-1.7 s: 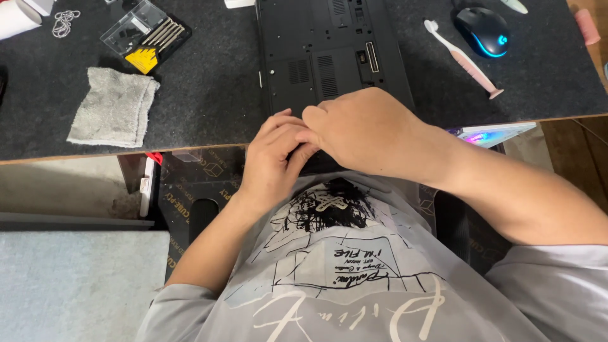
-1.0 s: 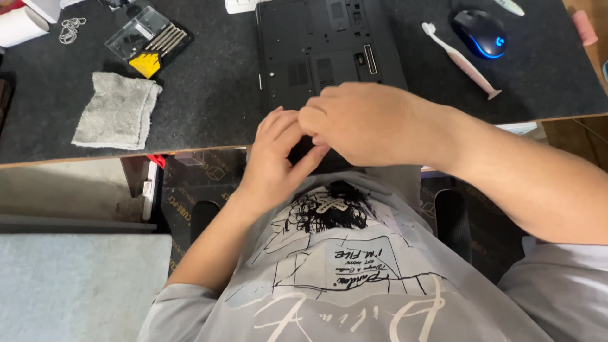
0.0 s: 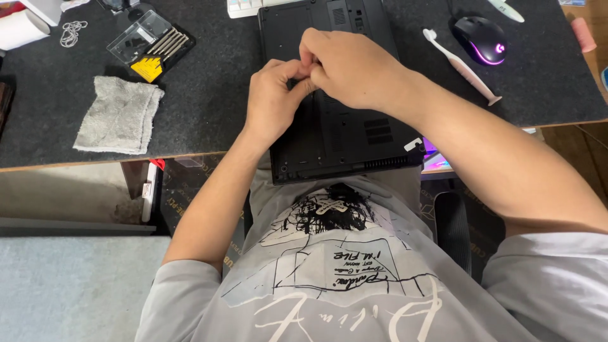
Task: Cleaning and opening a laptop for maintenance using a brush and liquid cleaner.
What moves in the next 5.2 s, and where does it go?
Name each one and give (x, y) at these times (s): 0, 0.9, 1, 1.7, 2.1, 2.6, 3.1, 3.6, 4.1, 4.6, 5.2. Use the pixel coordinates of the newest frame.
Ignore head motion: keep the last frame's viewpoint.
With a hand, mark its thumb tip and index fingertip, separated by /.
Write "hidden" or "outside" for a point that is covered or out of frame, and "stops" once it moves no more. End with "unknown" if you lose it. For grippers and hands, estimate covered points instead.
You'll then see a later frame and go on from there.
left hand: (318, 82)/(317, 78) (315, 86)/(314, 88) (316, 85)/(314, 85) (313, 86)/(309, 83) (308, 90)/(305, 84) (321, 91)/(306, 77) (302, 103)/(298, 93) (292, 151)/(283, 148) (297, 154)/(281, 153) (288, 158)/(286, 151) (299, 154)/(282, 153)
right hand: (317, 68)/(313, 62) (300, 71)/(328, 56) (302, 71)/(343, 75) (294, 71)/(311, 57) (296, 84)/(303, 56) (308, 80)/(297, 54) (294, 81)/(277, 57) (274, 140)/(255, 111) (268, 146)/(255, 129) (275, 149)/(269, 137) (276, 152)/(268, 142)

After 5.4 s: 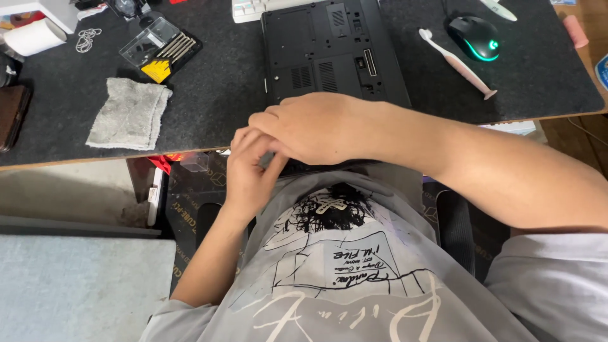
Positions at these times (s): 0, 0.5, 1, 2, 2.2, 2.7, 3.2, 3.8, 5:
laptop drive bay cover: (294, 90) (294, 90) (294, 90) (288, 84) (226, 69) (194, 105) (215, 104) stops
left hand: (294, 147)/(292, 152) (297, 144)/(284, 143) (298, 154)/(281, 136) (273, 102)/(280, 80) (211, 91)/(202, 112) (185, 129)/(150, 122) (222, 141)/(177, 127) (220, 155)/(194, 142) (224, 149)/(205, 140)
right hand: (274, 148)/(275, 134) (275, 142)/(268, 127) (280, 133)/(263, 107) (510, 36)/(530, 15) (459, 46)/(478, 9) (459, 43)/(472, 13) (456, 42)/(473, 14) (463, 39)/(467, 20) unknown

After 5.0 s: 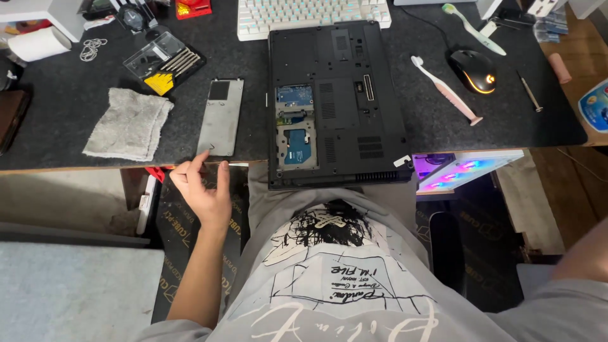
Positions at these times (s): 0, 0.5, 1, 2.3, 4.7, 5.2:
spray bottle of cleaner: (595, 106) hidden hidden (377, 197) (567, 116) (567, 116)
left hand: (225, 161)/(208, 152) (223, 164)/(205, 154) (230, 173)/(216, 161) (244, 174)/(244, 174) unknown

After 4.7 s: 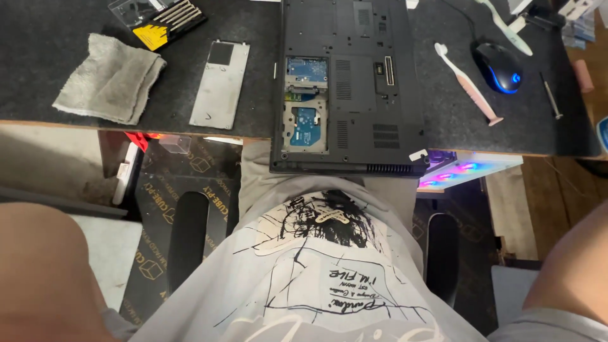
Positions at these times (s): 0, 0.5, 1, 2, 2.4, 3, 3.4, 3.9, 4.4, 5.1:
black laptop: (350, 81) (350, 81) (364, 86) (354, 83) (357, 85) stops
pink and white toothbrush: (468, 85) (477, 78) (481, 120) (340, 159) (349, 157) (348, 153) (357, 155) (326, 160) (348, 151) (323, 173)

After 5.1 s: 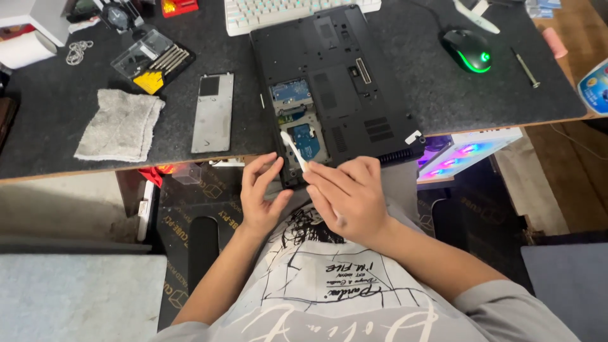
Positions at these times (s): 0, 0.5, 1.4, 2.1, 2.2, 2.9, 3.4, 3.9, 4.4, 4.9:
pink and white toothbrush: (310, 174) (307, 165) (317, 186) (338, 148) (337, 163) (334, 163) (329, 162) (331, 151) (335, 165) (331, 156)
right hand: (308, 180)/(303, 171) (302, 176)/(298, 165) (314, 191)/(309, 186) (326, 156)/(328, 152) (325, 167)/(329, 162) (314, 171)/(324, 160) (312, 165)/(321, 162) (313, 158)/(324, 156) (318, 168)/(326, 166) (316, 167)/(322, 162)

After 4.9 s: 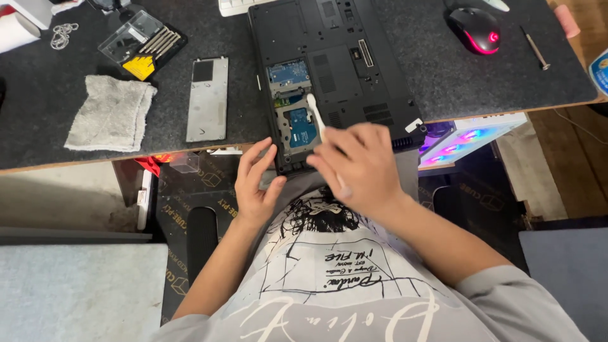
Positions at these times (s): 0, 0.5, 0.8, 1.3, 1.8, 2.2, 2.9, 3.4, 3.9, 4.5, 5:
pink and white toothbrush: (327, 144) (326, 142) (325, 143) (326, 151) (327, 152) (328, 155) (326, 143) (311, 147) (330, 170) (308, 189) (326, 171)
left hand: (286, 176)/(276, 146) (286, 176)/(275, 146) (287, 176)/(276, 146) (286, 175)/(275, 145) (287, 175)/(276, 146) (285, 174)/(276, 145) (284, 174)/(275, 146) (285, 174)/(276, 146) (305, 190)/(304, 166) (327, 204)/(321, 190) (338, 185)/(343, 171)
right hand: (311, 156)/(317, 152) (312, 155)/(311, 140) (317, 155)/(312, 141) (317, 157)/(314, 149) (318, 161)/(313, 155) (317, 159)/(312, 149) (320, 153)/(311, 144) (306, 149)/(302, 142) (316, 179)/(318, 168) (339, 213)/(324, 141) (450, 42)/(472, 6)

